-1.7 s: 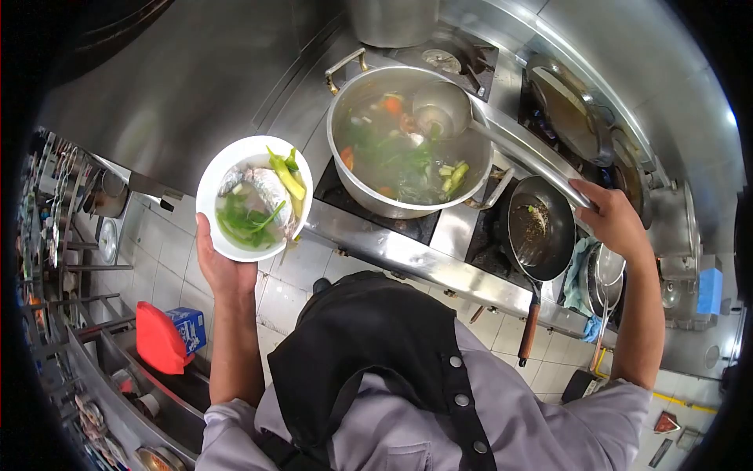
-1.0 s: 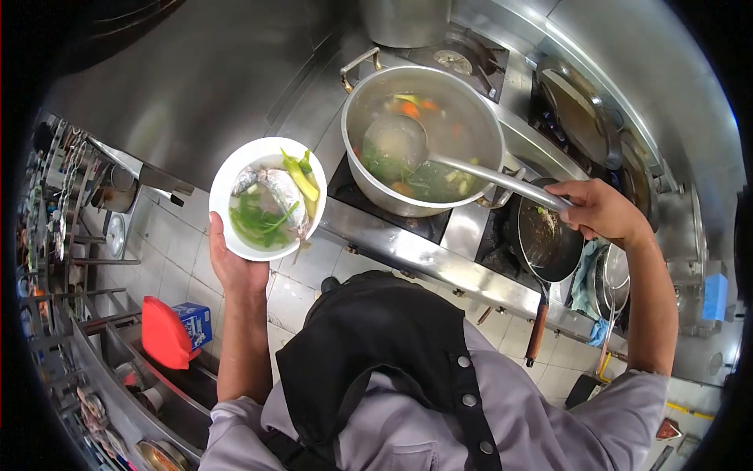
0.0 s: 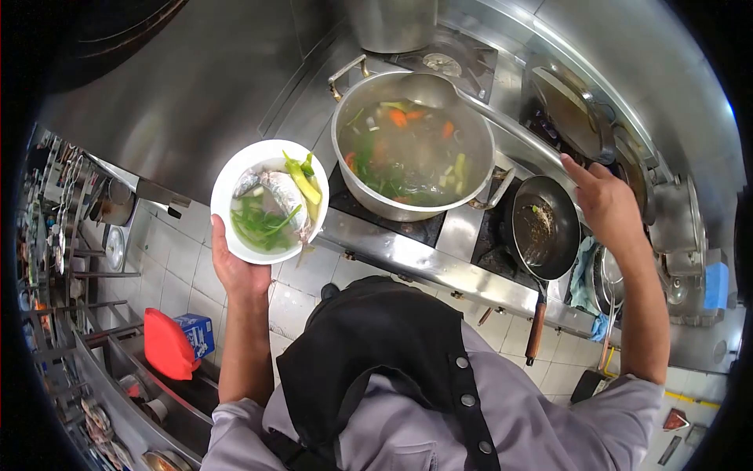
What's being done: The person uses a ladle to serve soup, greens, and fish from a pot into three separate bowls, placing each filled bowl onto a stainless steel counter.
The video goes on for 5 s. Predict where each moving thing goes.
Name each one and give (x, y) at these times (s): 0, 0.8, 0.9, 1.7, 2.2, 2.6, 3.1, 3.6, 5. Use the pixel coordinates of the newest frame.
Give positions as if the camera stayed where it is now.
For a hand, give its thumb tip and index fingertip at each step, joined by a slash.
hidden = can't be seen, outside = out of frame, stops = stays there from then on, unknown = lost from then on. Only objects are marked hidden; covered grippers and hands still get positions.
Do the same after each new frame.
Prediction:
long steel ladle with wooden grip: (494, 117) (468, 182) (474, 175) (456, 193) (481, 146) (438, 156) (229, 261) (155, 323) (93, 318)
white soup bowl: (269, 201) (270, 200) (273, 198) (328, 155) (302, 169) (234, 285) (176, 420) (142, 438) (134, 434)
left hand: (214, 217)/(236, 193) (213, 214)/(237, 189) (215, 211)/(241, 188) (263, 153)/(293, 139) (236, 188)/(264, 167) (200, 317)/(212, 287) (182, 440)/(178, 426) (154, 454)/(151, 446) outside
right hand: (581, 197)/(567, 160) (541, 257)/(525, 230) (559, 273)/(542, 238) (549, 314)/(548, 263) (500, 288)/(505, 257) (460, 279)/(456, 254) (328, 337)/(313, 313) (224, 367)/(215, 351) (123, 321)/(122, 316)

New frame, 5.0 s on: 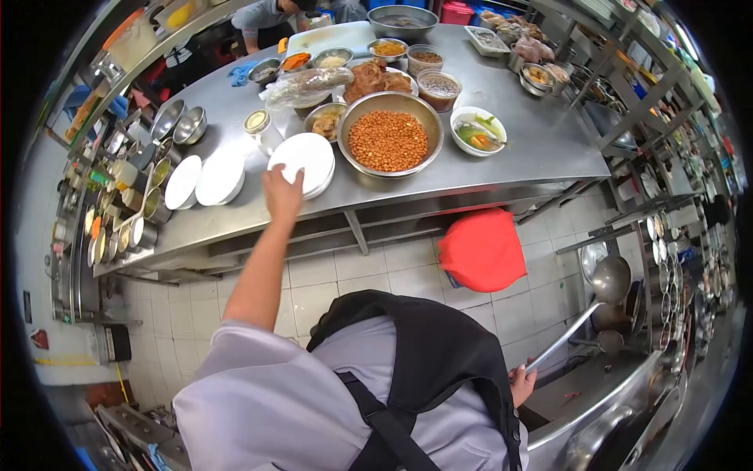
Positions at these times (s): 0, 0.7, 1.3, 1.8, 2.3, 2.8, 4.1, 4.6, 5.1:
long steel ladle with wooden grip: (580, 321) (461, 407) outside outside outside outside outside outside outside
white soup bowl: (301, 162) (301, 155) (399, 385) outside outside outside outside outside outside
left hand: (300, 171)/(281, 166) (273, 127)/(281, 113) (351, 392)/(390, 391) outside outside outside outside outside outside
right hand: (523, 365)/(530, 357) (381, 426)/(397, 423) outside outside outside outside outside outside outside

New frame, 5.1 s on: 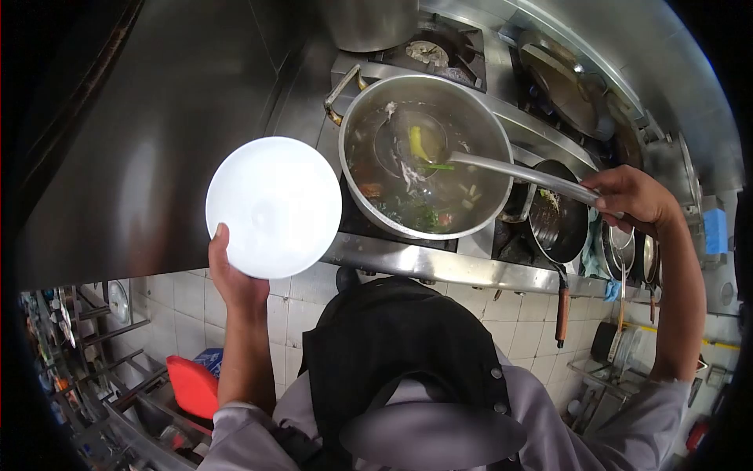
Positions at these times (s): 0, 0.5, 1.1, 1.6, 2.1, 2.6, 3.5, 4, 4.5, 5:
long steel ladle with wooden grip: (494, 165) (563, 137) (569, 141) (572, 148) (526, 195) (473, 188) (571, 156) (543, 132) (583, 166) (577, 198)
white soup bowl: (274, 207) (373, 120) (434, 123) (374, 103) (340, 94) (327, 94) (348, 117) (411, 121) (406, 113) (384, 104)
left hand: (220, 227)/(237, 203) (317, 105)/(313, 101) (376, 100)/(390, 96) (298, 102)/(324, 88) (267, 101)/(294, 87) (256, 104)/(282, 89) (281, 126)/(298, 115) (351, 109)/(359, 109) (345, 106)/(356, 104) (325, 103)/(333, 103)
right hand: (601, 209)/(584, 192) (681, 219)/(668, 193) (672, 222)/(659, 182) (665, 241)/(662, 198) (622, 227)/(608, 199) (570, 216)/(554, 207) (672, 235)/(660, 218) (652, 229)/(642, 202) (654, 269)/(653, 236) (665, 312)/(658, 282)

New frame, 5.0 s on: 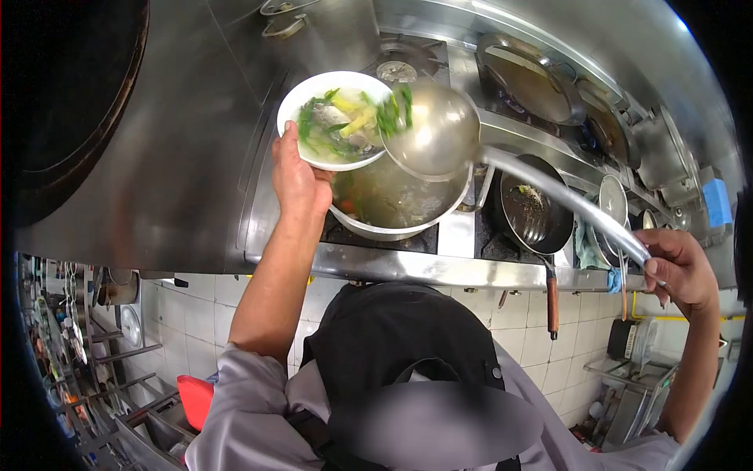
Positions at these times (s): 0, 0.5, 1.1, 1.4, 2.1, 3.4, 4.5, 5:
long steel ladle with wooden grip: (524, 172) (533, 85) (434, 167) (422, 202) (487, 114) (448, 223) (422, 207) (467, 183)
white soup bowl: (338, 120) (346, 125) (283, 146) (279, 151) (317, 152) (279, 169) (315, 157) (311, 166)
left hand: (288, 125)/(298, 125) (294, 128)/(314, 122) (226, 161)/(246, 143) (222, 168)/(244, 149) (256, 162)/(278, 148) (222, 185)/(243, 164) (261, 156)/(282, 151) (252, 169)/(272, 159)
right hand: (646, 269)/(633, 241) (620, 224)/(623, 179) (538, 229)/(521, 194) (519, 233)/(500, 206) (611, 211)/(596, 180) (495, 260)/(479, 242) (508, 354)/(502, 287) (467, 316)/(480, 279)

